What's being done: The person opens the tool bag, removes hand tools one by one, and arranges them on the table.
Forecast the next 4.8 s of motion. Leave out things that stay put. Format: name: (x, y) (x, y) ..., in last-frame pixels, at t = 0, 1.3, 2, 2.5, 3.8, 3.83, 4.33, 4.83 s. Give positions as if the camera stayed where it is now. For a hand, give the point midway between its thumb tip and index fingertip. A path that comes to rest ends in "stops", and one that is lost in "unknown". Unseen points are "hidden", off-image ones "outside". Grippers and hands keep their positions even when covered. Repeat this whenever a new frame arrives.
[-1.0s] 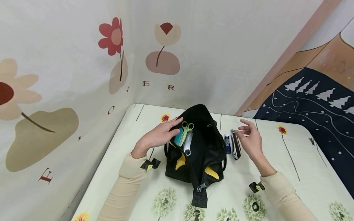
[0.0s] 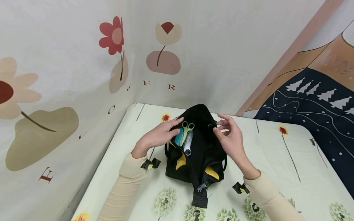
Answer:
silver utility knife: (188, 143) (188, 143) (188, 140) (188, 141) (188, 143) (189, 143) (192, 141) (194, 138)
right hand: (211, 122) (184, 134) (181, 139) (181, 140) (181, 143) (181, 143) (184, 141) (187, 138)

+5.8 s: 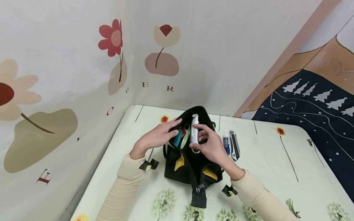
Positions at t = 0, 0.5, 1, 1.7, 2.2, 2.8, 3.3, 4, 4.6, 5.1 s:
silver utility knife: (194, 133) (205, 129) (218, 129) (234, 132) (241, 139) (245, 142) (245, 145) stops
right hand: (187, 136) (200, 132) (213, 130) (229, 134) (235, 140) (239, 144) (240, 146) (239, 148) (240, 150) (241, 150)

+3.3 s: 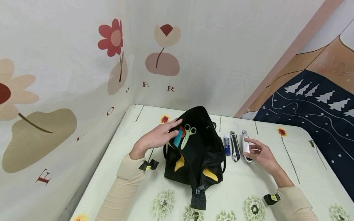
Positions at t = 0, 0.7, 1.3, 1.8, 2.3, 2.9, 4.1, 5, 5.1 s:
right hand: (241, 147) (239, 149) (241, 150) (242, 150) (247, 141) (236, 132) (189, 124) (183, 131) (183, 131)

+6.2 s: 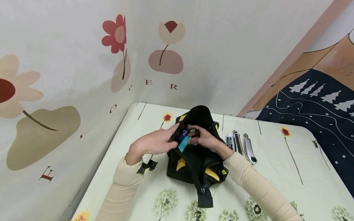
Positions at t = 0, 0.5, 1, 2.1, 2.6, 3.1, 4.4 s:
teal utility knife: (184, 144) (185, 147) (186, 146) (187, 146) (191, 148) (198, 142) (237, 139)
right hand: (183, 134) (183, 137) (183, 136) (183, 133) (188, 128) (196, 119) (232, 115)

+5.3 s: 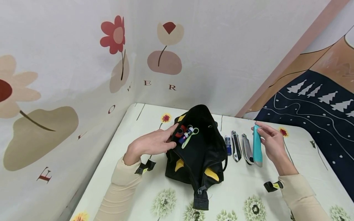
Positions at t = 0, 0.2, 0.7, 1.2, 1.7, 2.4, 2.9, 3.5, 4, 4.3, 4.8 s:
teal utility knife: (257, 146) (259, 148) (260, 150) (259, 150) (256, 150) (256, 152) (255, 153) (252, 154) stops
right hand: (251, 124) (252, 126) (255, 130) (255, 132) (252, 132) (249, 135) (250, 137) (252, 127) (241, 116) (231, 113) (210, 113)

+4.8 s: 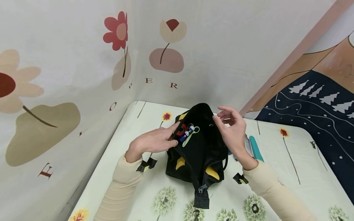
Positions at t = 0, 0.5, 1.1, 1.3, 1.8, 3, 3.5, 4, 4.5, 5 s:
blue glue stick: (187, 133) (187, 133) (187, 133) (187, 133) (186, 134) (186, 135) (187, 134) (187, 133) (190, 132) (194, 130)
right hand: (212, 112) (191, 123) (181, 134) (181, 134) (181, 133) (179, 132) (180, 132) (181, 131) (184, 130) (189, 130)

